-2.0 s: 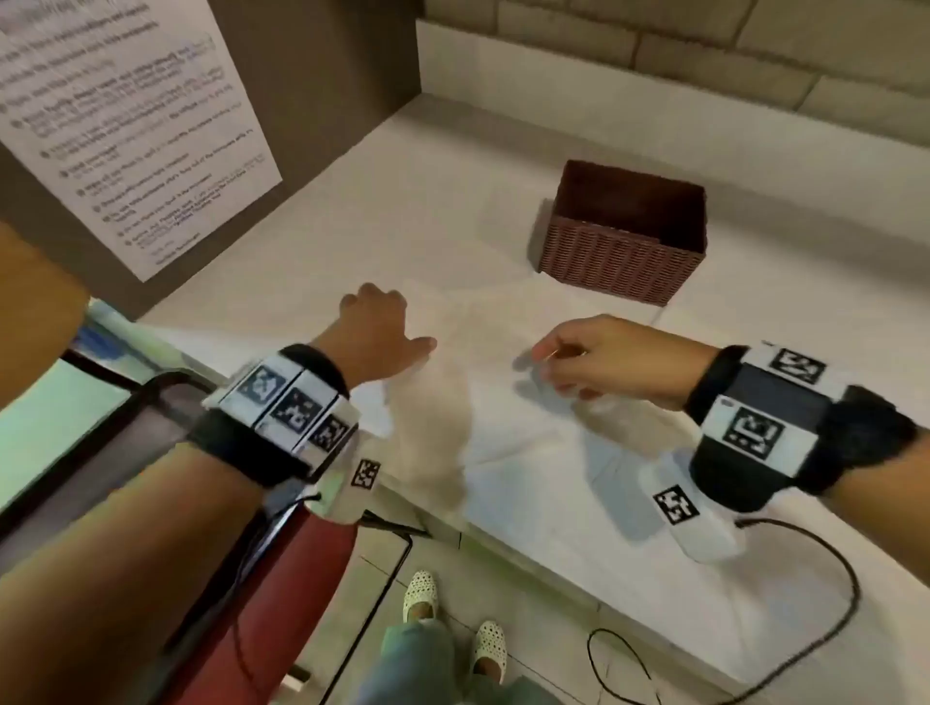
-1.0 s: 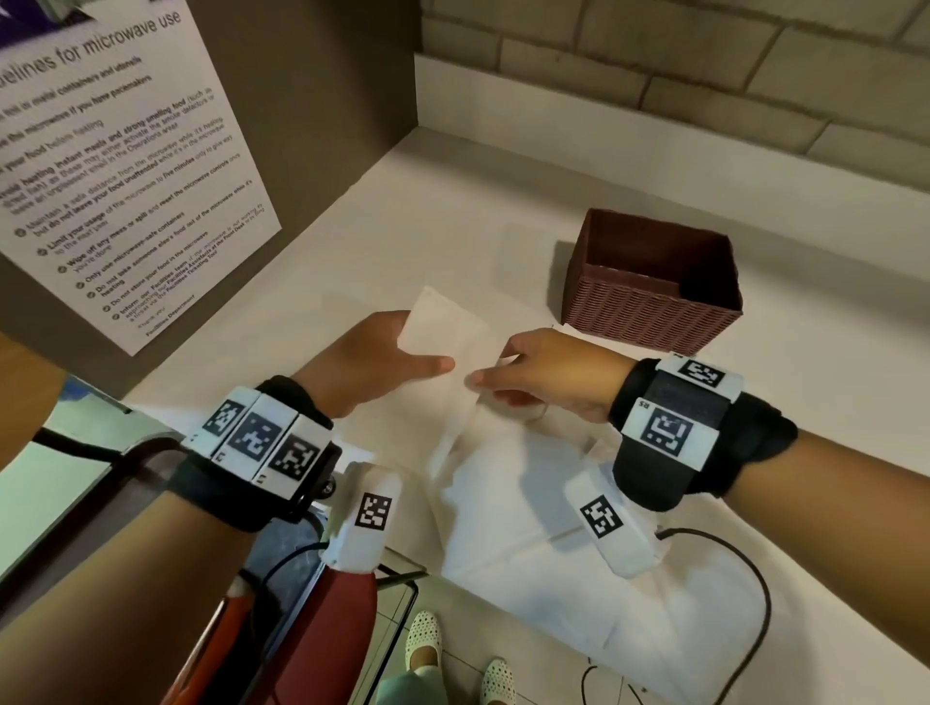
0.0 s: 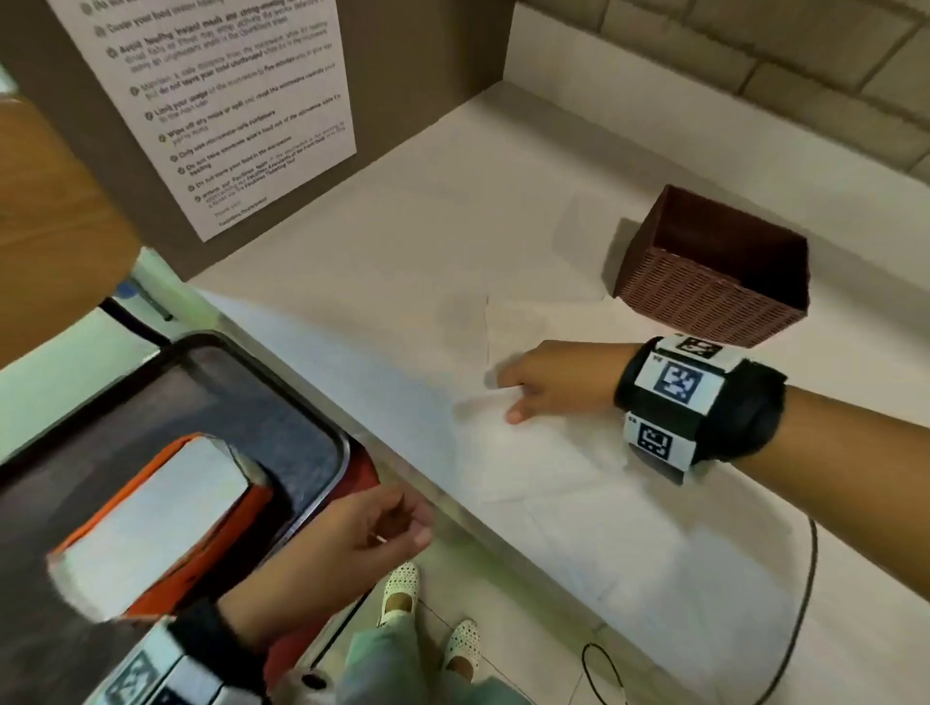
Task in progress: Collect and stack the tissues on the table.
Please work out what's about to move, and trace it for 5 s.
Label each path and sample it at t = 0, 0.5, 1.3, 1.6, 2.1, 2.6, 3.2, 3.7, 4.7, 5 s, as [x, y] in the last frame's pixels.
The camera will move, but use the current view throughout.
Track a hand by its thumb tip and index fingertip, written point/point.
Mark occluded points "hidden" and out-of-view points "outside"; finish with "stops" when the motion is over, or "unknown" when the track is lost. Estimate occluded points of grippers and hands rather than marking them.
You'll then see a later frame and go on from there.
stack of white tissues: [526, 436] [522, 454] outside outside [723, 596] [687, 584] [702, 571] [921, 624] [479, 483] [433, 481]
left hand: [436, 530]/[437, 533] [467, 550]/[469, 552] [400, 603]/[422, 599] [412, 605]/[411, 605] [425, 600]/[424, 598] [429, 588]/[434, 597] [454, 582]/[453, 578] [505, 625]/[518, 597] [460, 395]/[532, 427] [393, 387]/[456, 418]
right hand: [505, 419]/[497, 406] [497, 432]/[491, 411] outside outside [758, 552]/[723, 533] [737, 536]/[773, 527] [743, 522]/[744, 531] outside/[892, 543] [696, 436]/[696, 418] [634, 485]/[665, 428]

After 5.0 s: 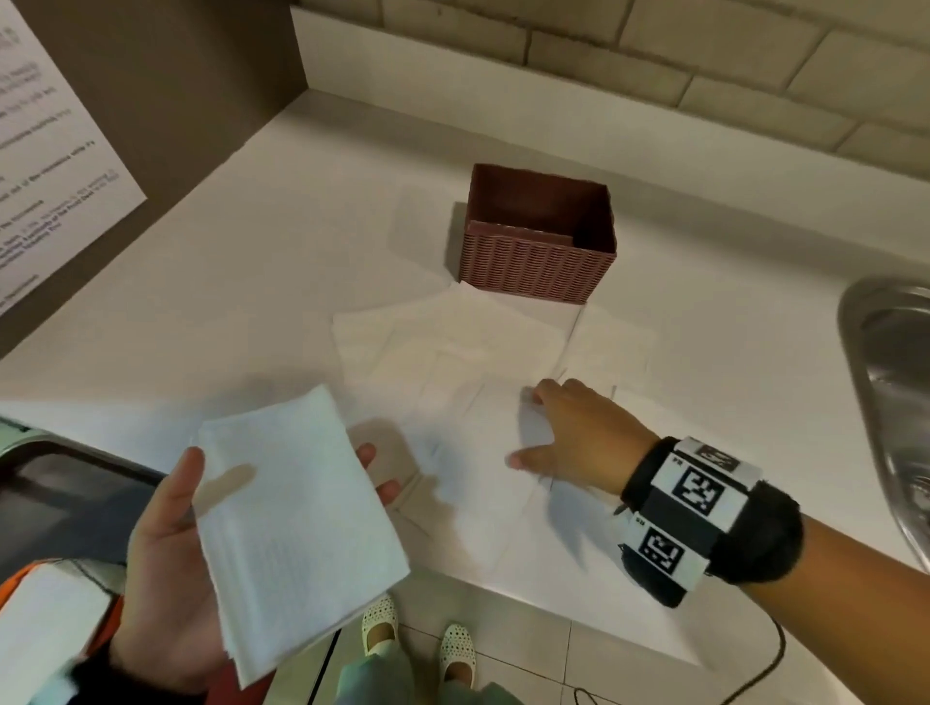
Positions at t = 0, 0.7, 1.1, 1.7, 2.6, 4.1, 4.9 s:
stack of white tissues: [298, 526] [280, 527] [264, 530] [273, 524] [289, 509] [437, 503] [404, 444]
small bunch of white tissues: [487, 472] [531, 451] [449, 441] [445, 436] [509, 340] [513, 404] hidden
left hand: [207, 450]/[314, 452] [175, 457]/[278, 450] [154, 466]/[253, 456] [170, 461]/[254, 454] [212, 442]/[300, 446] [439, 493]/[487, 470] [402, 406]/[464, 419]
right hand: [506, 458]/[528, 393] [549, 418]/[531, 395] [475, 414]/[473, 398] [462, 407]/[478, 368] [545, 302]/[525, 295] [466, 379]/[463, 379] [399, 514]/[412, 494]

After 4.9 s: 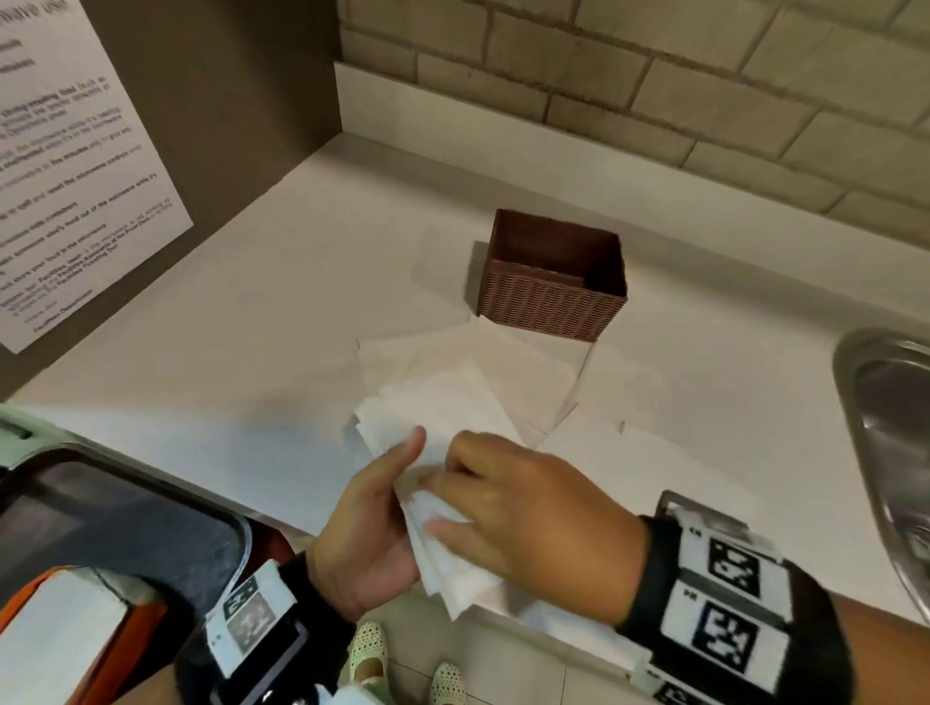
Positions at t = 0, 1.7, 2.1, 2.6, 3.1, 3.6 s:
stack of white tissues: [436, 465] [262, 599] [256, 591] [244, 589] [231, 587] [253, 571]
small bunch of white tissues: hidden [434, 414] [565, 319] [642, 370] [404, 385] [399, 377]
left hand: [439, 430]/[490, 445] [201, 551]/[287, 519] [174, 521]/[214, 517] unknown
right hand: [431, 530]/[439, 514] [454, 370]/[467, 368] [589, 284]/[590, 273] [625, 342]/[624, 322] [378, 383]/[364, 370] [398, 390]/[384, 355]

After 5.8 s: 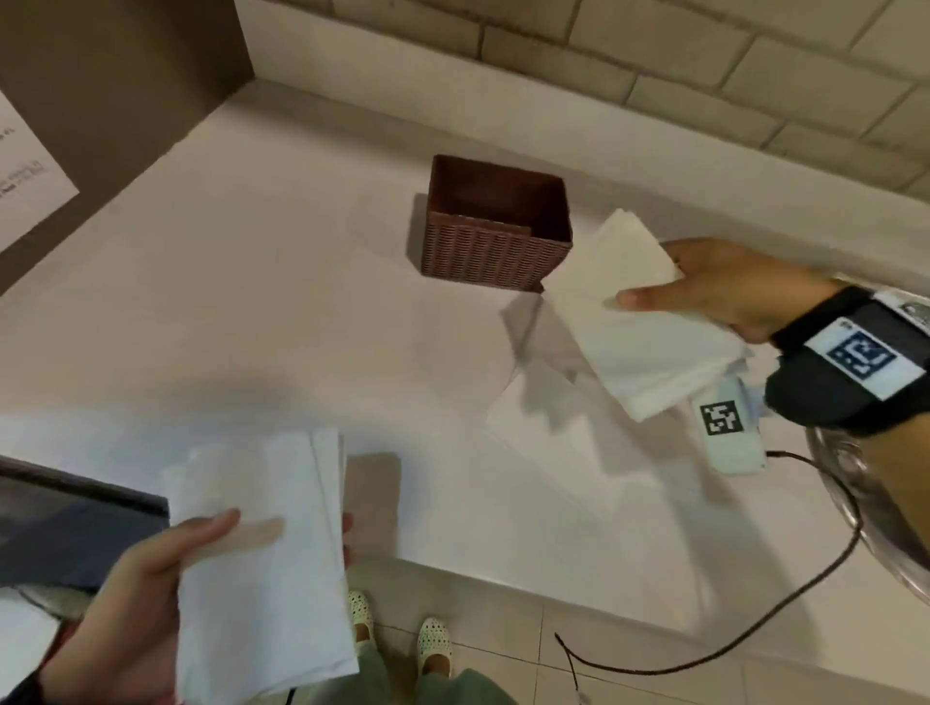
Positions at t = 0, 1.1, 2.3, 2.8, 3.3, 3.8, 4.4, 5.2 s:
stack of white tissues: [264, 564] [444, 428] [465, 426] [487, 423] [471, 412] [448, 405] [472, 386] [508, 328]
small bunch of white tissues: [559, 429] [547, 445] [604, 422] [605, 424] [629, 347] [554, 332] [577, 328] hidden
left hand: [230, 554]/[303, 525] [449, 371]/[484, 385] [467, 368]/[508, 387] [496, 365]/[527, 385] [479, 358]/[511, 373] [453, 353]/[489, 367] [473, 331]/[498, 336] [519, 281]/[543, 272]
right hand: [613, 299]/[605, 285] [543, 441]/[557, 380] [618, 427]/[619, 400] [610, 436]/[619, 399] [624, 326]/[619, 331] [555, 330]/[613, 333] [562, 327]/[579, 336] [517, 291]/[537, 253]

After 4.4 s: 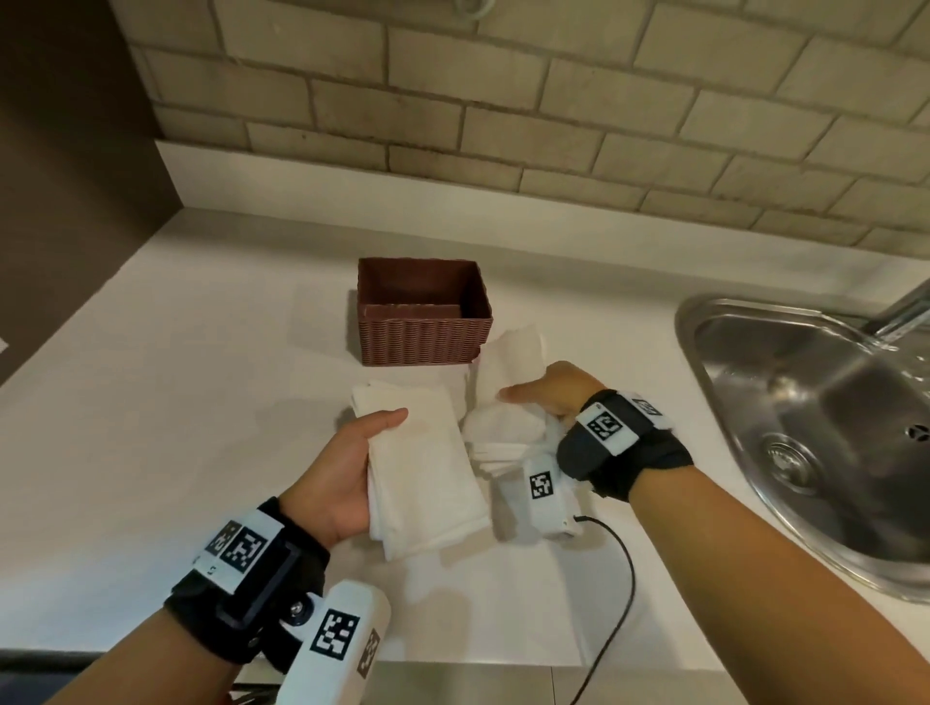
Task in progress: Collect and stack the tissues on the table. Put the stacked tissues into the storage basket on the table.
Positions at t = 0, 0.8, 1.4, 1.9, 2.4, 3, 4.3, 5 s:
stack of white tissues: [421, 468] [442, 412] [452, 406] [443, 419] [439, 437] [447, 430] [430, 436] [440, 435]
left hand: [413, 418]/[439, 416] [443, 370]/[465, 356] [407, 404]/[407, 368] [413, 448]/[404, 396] [424, 455]/[418, 406] [427, 413]/[423, 390] [393, 460]/[410, 402] [426, 415]/[397, 406]
right hand: [497, 396]/[515, 399] [442, 380]/[458, 340] [490, 424]/[484, 382] [482, 454]/[487, 386] [471, 447]/[476, 364] [466, 408]/[470, 398] [468, 445]/[454, 404] [479, 413]/[487, 396]

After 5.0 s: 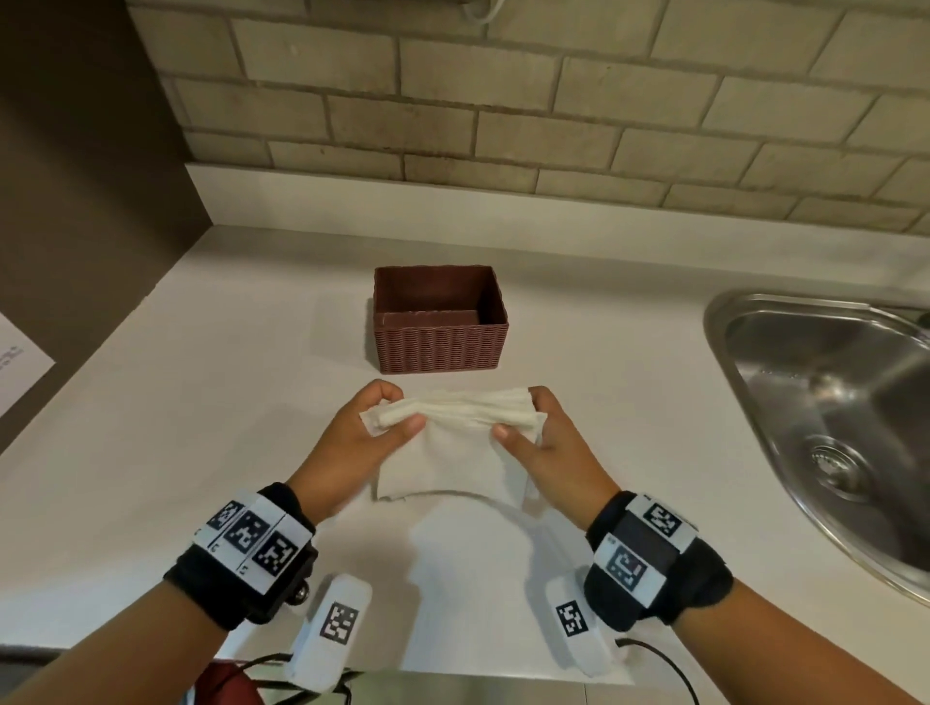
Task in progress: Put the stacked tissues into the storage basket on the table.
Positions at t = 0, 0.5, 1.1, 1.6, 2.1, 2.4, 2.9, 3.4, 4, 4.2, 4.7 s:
stack of white tissues: [453, 443] [454, 448] [451, 448] [441, 456] [446, 461] [436, 447] [427, 315] [436, 283] [424, 309] [414, 313] [402, 317]
left hand: [437, 425]/[410, 415] [441, 483]/[428, 422] [431, 478]/[423, 418] [438, 479]/[424, 433] [430, 477]/[417, 436] [420, 453]/[413, 412] [382, 297]/[353, 259] [395, 290]/[400, 283] [399, 302]/[396, 296] [388, 320]/[390, 315] [417, 381]/[418, 370]
right hand: [493, 421]/[501, 404] [483, 465]/[490, 419] [484, 468]/[495, 394] [478, 466]/[481, 387] [471, 474]/[477, 434] [457, 455]/[470, 405] [451, 313]/[448, 288] [456, 287]/[482, 253] [467, 307]/[467, 283] [447, 310]/[437, 277] [427, 322]/[423, 323]

